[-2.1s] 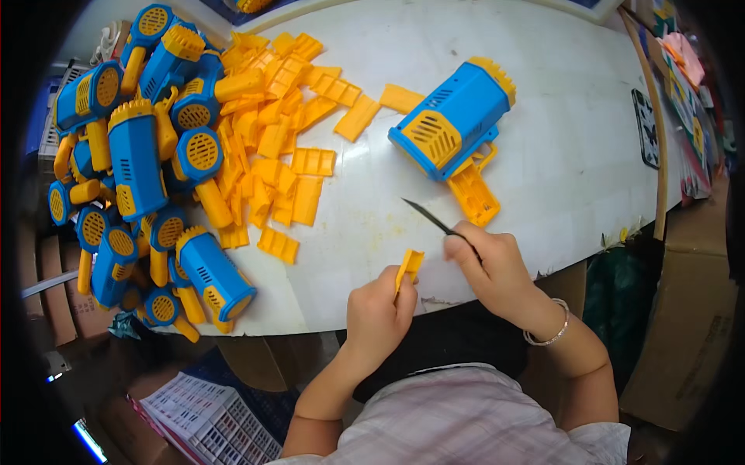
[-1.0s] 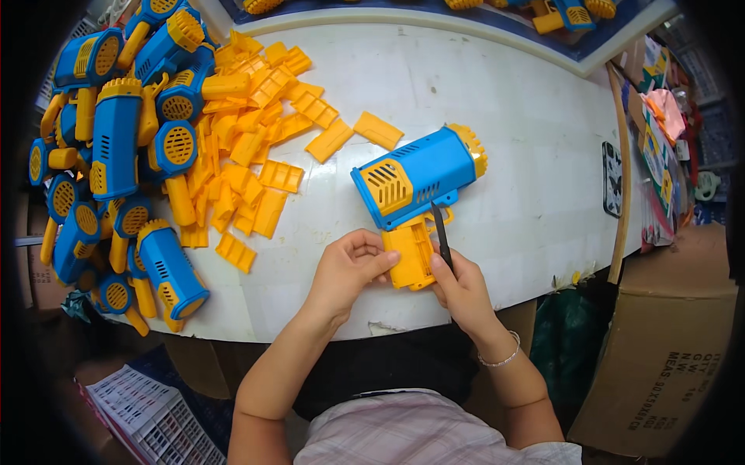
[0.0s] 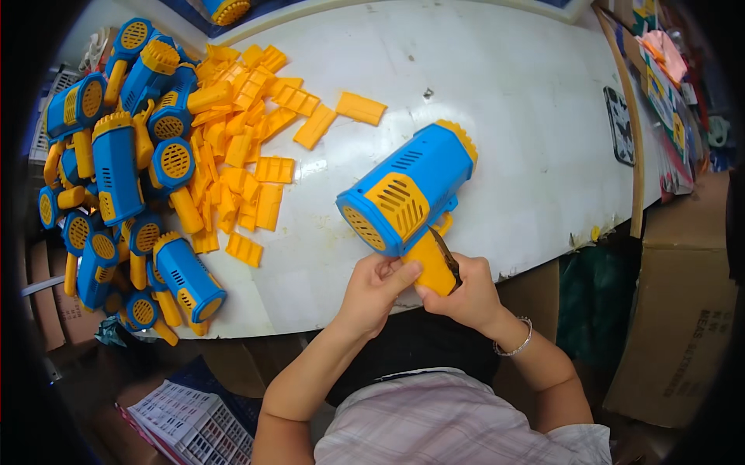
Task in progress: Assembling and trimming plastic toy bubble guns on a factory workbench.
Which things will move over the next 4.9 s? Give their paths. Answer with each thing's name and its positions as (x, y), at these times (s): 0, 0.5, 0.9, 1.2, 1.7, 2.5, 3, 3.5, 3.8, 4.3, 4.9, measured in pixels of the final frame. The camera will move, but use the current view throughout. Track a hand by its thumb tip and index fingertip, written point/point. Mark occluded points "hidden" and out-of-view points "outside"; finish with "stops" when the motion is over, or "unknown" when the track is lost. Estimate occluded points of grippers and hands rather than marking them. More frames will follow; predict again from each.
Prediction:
black trimming knife: (446, 256) (459, 255) (452, 255) (486, 280) (421, 318) (528, 126) outside hidden hidden hidden hidden
blue and yellow bubble gun: (407, 192) (413, 188) (416, 181) (244, 170) hidden (96, 57) stops
yellow plastic handle cover: (431, 264) (443, 264) (433, 263) (180, 359) hidden hidden hidden hidden hidden hidden hidden
blue and yellow bubble gun: hidden hidden hidden outside outside outside outside (388, 5) (412, 85) stops
left hand: (414, 262)/(422, 251) (426, 257)/(435, 237) (410, 255)/(422, 240) (143, 349)/(167, 297) unknown
right hand: (419, 290)/(424, 269) (433, 291)/(436, 273) (420, 289)/(424, 270) (466, 301)/(443, 308) (437, 348)/(403, 346) (541, 100)/(492, 132) outside unknown

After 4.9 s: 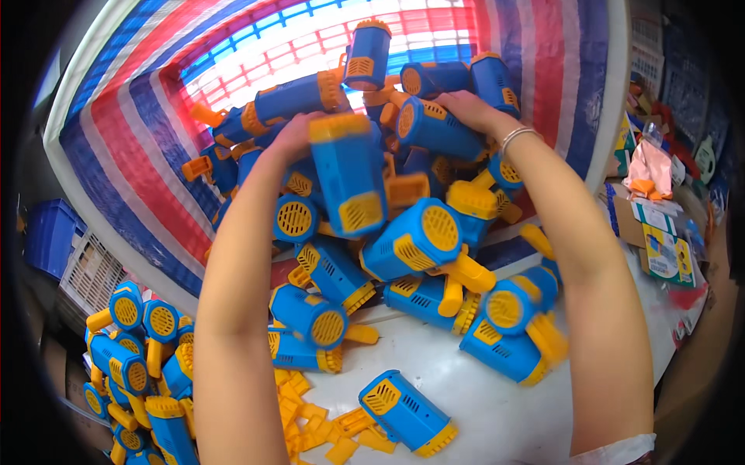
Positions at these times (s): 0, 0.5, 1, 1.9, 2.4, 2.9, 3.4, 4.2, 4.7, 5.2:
blue and yellow bubble gun: hidden hidden hidden (236, 449) (366, 410) outside outside stops
blue and yellow bubble gun: (300, 351) (291, 381) hidden hidden hidden hidden hidden hidden hidden hidden
blue and yellow bubble gun: hidden (481, 254) (503, 451) hidden hidden hidden hidden hidden hidden hidden
blue and yellow bubble gun: (413, 241) (462, 426) stops
blue and yellow bubble gun: hidden (364, 284) outside stops
left hand: (336, 136)/(338, 123) (374, 241)/(391, 191) (324, 422)/(347, 416) outside outside unknown
right hand: (436, 97)/(433, 103) (465, 210)/(456, 226) (507, 405)/(472, 394) unknown

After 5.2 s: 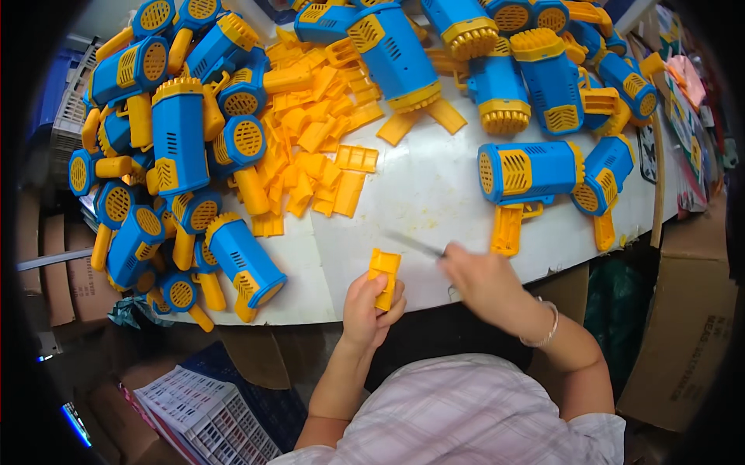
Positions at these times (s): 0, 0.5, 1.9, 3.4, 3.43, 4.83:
black trimming knife: (424, 248) (412, 271) (457, 233) (410, 253) (427, 229) (468, 194)
yellow plastic handle cover: (383, 278) (394, 268) (409, 271) (409, 265) (408, 268) (422, 273)
left hand: (381, 270)/(387, 293) (392, 266)/(400, 281) (411, 268)/(410, 264) (415, 265)/(426, 275) (414, 267)/(425, 276) (432, 272)/(442, 277)
right hand: (432, 281)/(449, 279) (433, 287)/(449, 283) (437, 269)/(435, 258) (440, 271)/(454, 271) (447, 261)/(461, 262) (451, 244)/(447, 225)

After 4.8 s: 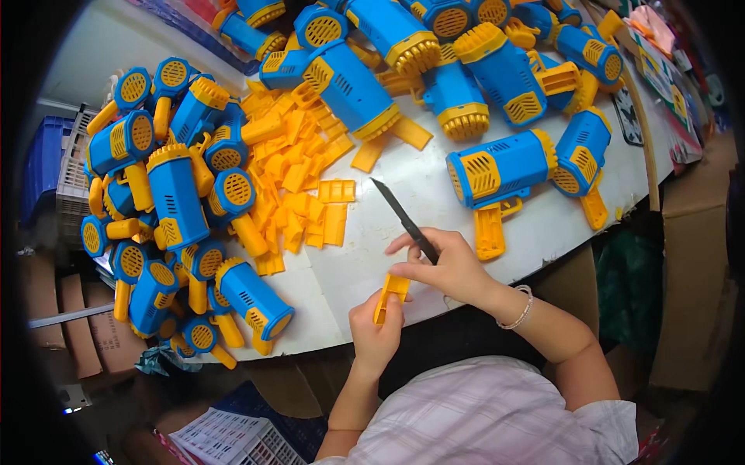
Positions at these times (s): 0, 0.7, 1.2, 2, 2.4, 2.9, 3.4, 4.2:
black trimming knife: (407, 223) (455, 235) (532, 207) (537, 246) (523, 263) (540, 257) (542, 249) hidden
blue and yellow bubble gun: (501, 169) (501, 169) (504, 169) (498, 203) (495, 203) (505, 201) (511, 195) (32, 236)
yellow plastic handle cover: (391, 296) (424, 299) (476, 235) (522, 265) (515, 270) (528, 263) (532, 254) (37, 281)
blue and yellow bubble gun: (581, 151) (581, 151) (581, 151) (581, 151) (581, 151) (581, 151) (581, 151) (597, 176)
left hand: (392, 295)/(404, 299) (433, 297)/(445, 274) (477, 237)/(470, 217) (511, 257)/(513, 245) (509, 263)/(509, 252) (514, 257)/(518, 248) (524, 249)/(520, 242) unknown
right hand: (398, 271)/(394, 254) (436, 276)/(432, 268) (516, 229)/(519, 225) (517, 289)/(515, 261) (508, 289)/(510, 271) (525, 284)/(522, 267) (525, 269)/(523, 259) (618, 274)/(637, 248)

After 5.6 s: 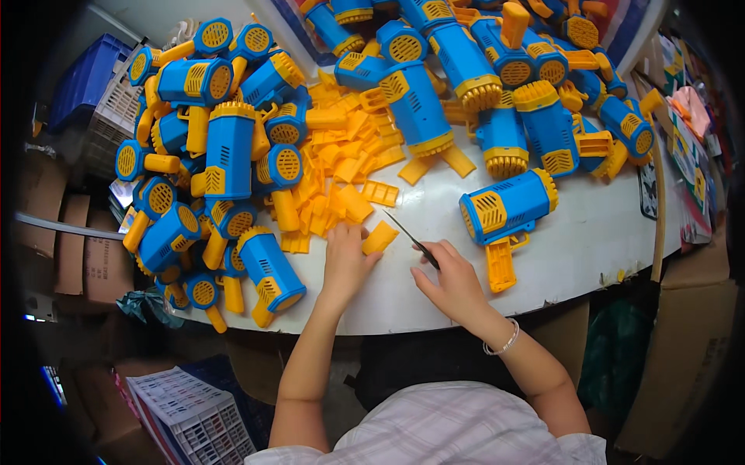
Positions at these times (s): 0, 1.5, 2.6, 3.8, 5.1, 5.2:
black trimming knife: (414, 242) (423, 254) (443, 248) (439, 256) (429, 267) (422, 269)
yellow plastic handle cover: (380, 238) (426, 269) (423, 276) (419, 270) (409, 265) (410, 268)
left hand: (370, 254)/(364, 234) (423, 277)/(422, 271) (422, 283)/(422, 274) (419, 270)/(418, 267) (412, 262)/(419, 266) (412, 267)/(419, 271)
right hand: (418, 272)/(420, 247) (451, 272)/(461, 276) (452, 276)/(464, 278) (453, 265)/(466, 267) (440, 276)/(449, 274) (438, 280)/(447, 277)

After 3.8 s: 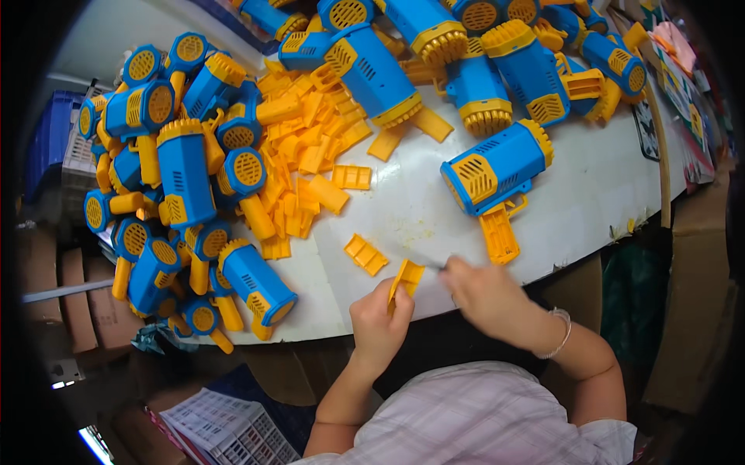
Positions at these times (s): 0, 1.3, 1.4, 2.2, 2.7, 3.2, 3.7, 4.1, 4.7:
black trimming knife: (426, 260) (416, 276) (409, 278) (415, 254) (436, 244) (434, 248) (435, 243) (445, 242) (566, 206)
yellow plastic handle cover: (405, 282) (393, 277) (394, 280) (389, 289) (398, 285) (396, 283) (400, 279) (412, 283) (468, 276)
left hand: (404, 283)/(403, 278) (396, 273)/(405, 275) (397, 279)/(406, 280) (385, 281)/(394, 292) (395, 276)/(403, 284) (395, 273)/(403, 286) (399, 271)/(406, 286) (407, 274)/(416, 283) (462, 270)/(468, 252)
right hand: (445, 270)/(461, 269) (431, 285)/(441, 280) (430, 289)/(440, 283) (434, 281)/(449, 278) (447, 275)/(461, 272) (448, 272)/(462, 268) (457, 262)/(473, 260) (452, 264)/(456, 257) (535, 223)/(541, 219)

